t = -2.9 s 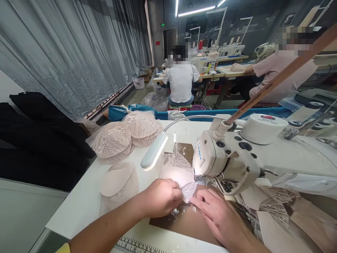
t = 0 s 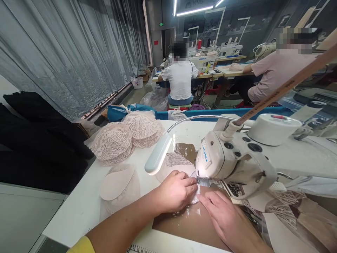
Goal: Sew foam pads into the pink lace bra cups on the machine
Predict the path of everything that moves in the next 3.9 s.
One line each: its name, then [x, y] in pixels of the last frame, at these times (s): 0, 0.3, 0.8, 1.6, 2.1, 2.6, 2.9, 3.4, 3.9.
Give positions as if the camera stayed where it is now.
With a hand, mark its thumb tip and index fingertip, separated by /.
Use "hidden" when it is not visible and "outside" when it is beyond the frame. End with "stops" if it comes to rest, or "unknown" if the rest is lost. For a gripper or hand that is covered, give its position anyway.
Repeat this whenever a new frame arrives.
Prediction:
pink lace bra cup with foam pad: [178, 174] [176, 169] [176, 169] [177, 170] [176, 170] [176, 168] [174, 166] [161, 165] [162, 163]
left hand: [195, 196]/[198, 189] [194, 194]/[196, 186] [193, 194]/[194, 195] [196, 199]/[195, 196] [195, 199]/[198, 196] [193, 193]/[197, 188] [189, 186]/[193, 180] [176, 173]/[181, 167] [114, 184]/[111, 184]
right hand: [215, 206]/[198, 197] [216, 198]/[199, 186] [210, 196]/[201, 186] [209, 203]/[198, 197] [214, 203]/[199, 193] [213, 197]/[198, 185] [208, 198]/[197, 188] [207, 199]/[197, 190] [206, 200]/[198, 191]

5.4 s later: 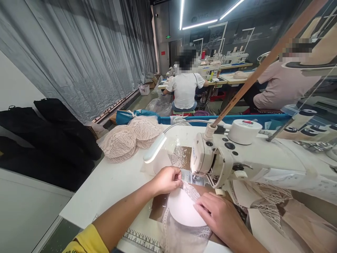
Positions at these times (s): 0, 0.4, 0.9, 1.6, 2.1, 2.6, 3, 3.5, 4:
pink lace bra cup with foam pad: [186, 212] [187, 211] [183, 212] [180, 203] [178, 200] stops
left hand: [181, 184]/[179, 183] [179, 177]/[181, 179] [189, 199]/[191, 195] [184, 194]/[193, 183] [189, 201]/[189, 195] [191, 190]/[187, 196] stops
right hand: [199, 202]/[202, 212] [199, 199]/[194, 192] [200, 199]/[194, 192] [202, 196]/[195, 186] [209, 197]/[197, 191] [203, 198]/[199, 205] [198, 192]/[198, 201] [197, 192]/[195, 198] [201, 189]/[196, 194]

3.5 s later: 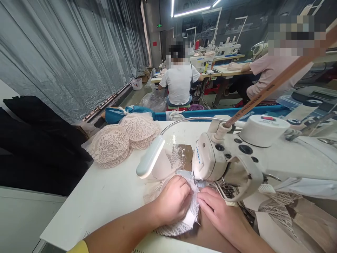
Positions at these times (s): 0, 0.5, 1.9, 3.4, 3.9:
pink lace bra cup with foam pad: [176, 207] [177, 207] [176, 200] [177, 186] [177, 184]
left hand: [191, 195]/[191, 198] [192, 197]/[191, 200] [191, 201]/[199, 194] [188, 203]/[192, 193] [182, 197]/[177, 202]
right hand: [200, 197]/[198, 202] [205, 194]/[199, 198] [210, 199]/[197, 189] stops

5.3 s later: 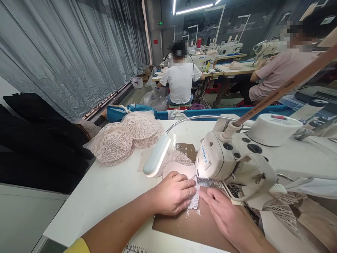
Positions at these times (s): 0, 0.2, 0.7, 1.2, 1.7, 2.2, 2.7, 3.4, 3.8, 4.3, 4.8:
pink lace bra cup with foam pad: [180, 178] [180, 178] [181, 178] [180, 178] [181, 178] [180, 174] [178, 168] [177, 173] [181, 196] [179, 195] [177, 186]
left hand: [192, 203]/[199, 192] [190, 204]/[197, 197] [187, 206]/[196, 204] [186, 207]/[198, 207] [189, 199]/[200, 189] [190, 197]/[200, 187] [189, 192]/[199, 186] [188, 187]/[191, 175] [190, 205]/[187, 196] [195, 208]/[201, 192] [191, 203]/[201, 194]
right hand: [214, 202]/[198, 191] [213, 211]/[196, 203] [214, 213]/[198, 210] [214, 212]/[197, 207] [214, 216]/[202, 218] [215, 208]/[198, 202] [217, 199]/[199, 186] [214, 198]/[200, 187] [216, 198]/[203, 188] [214, 204]/[200, 194] [216, 209]/[201, 200]

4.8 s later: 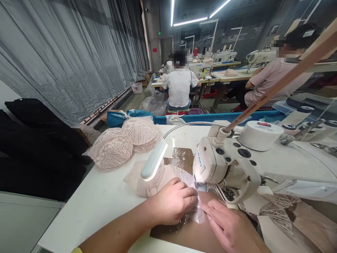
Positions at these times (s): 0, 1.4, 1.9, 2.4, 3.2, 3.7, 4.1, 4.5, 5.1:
pink lace bra cup with foam pad: [175, 191] [172, 183] [172, 183] [172, 190] [173, 187] [173, 187] [173, 184] [171, 177] [166, 175]
left hand: [189, 209]/[199, 199] [102, 147]/[105, 146] [102, 124]/[99, 123] [130, 159]/[135, 155] [194, 209]/[196, 205] [191, 206]/[195, 202] [189, 200]/[195, 194] [184, 190]/[193, 185] [182, 186]/[185, 178]

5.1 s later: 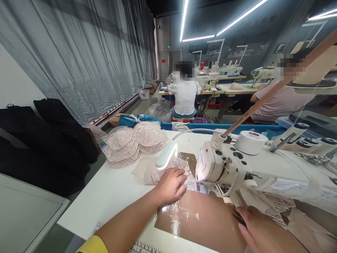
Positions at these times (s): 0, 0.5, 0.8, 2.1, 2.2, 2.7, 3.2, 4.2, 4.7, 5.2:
pink lace bra cup with foam pad: [171, 175] [181, 214] [180, 210] [183, 234] [182, 235] [182, 238] [183, 233] [186, 237] [187, 241] [190, 238]
small dark thread snips: [239, 218] hidden hidden [199, 212] [199, 212] [200, 214] [202, 209] [201, 212] [199, 214] [205, 217]
left hand: [185, 185]/[188, 179] [189, 235]/[197, 227] [179, 192]/[180, 179] [194, 216]/[189, 220] [195, 219]/[185, 221] [195, 222]/[193, 220] [191, 213]/[192, 212] [196, 218]/[182, 216] [193, 228]/[191, 218] [179, 225]/[182, 213]
right hand: [244, 217]/[238, 217] [243, 212]/[232, 216] [223, 208]/[220, 208] [197, 212]/[193, 211] [195, 213]/[193, 215] [192, 213]/[189, 207] [199, 207]/[193, 207] [194, 211]/[191, 214] [189, 214]/[186, 207] [195, 216]/[195, 224]

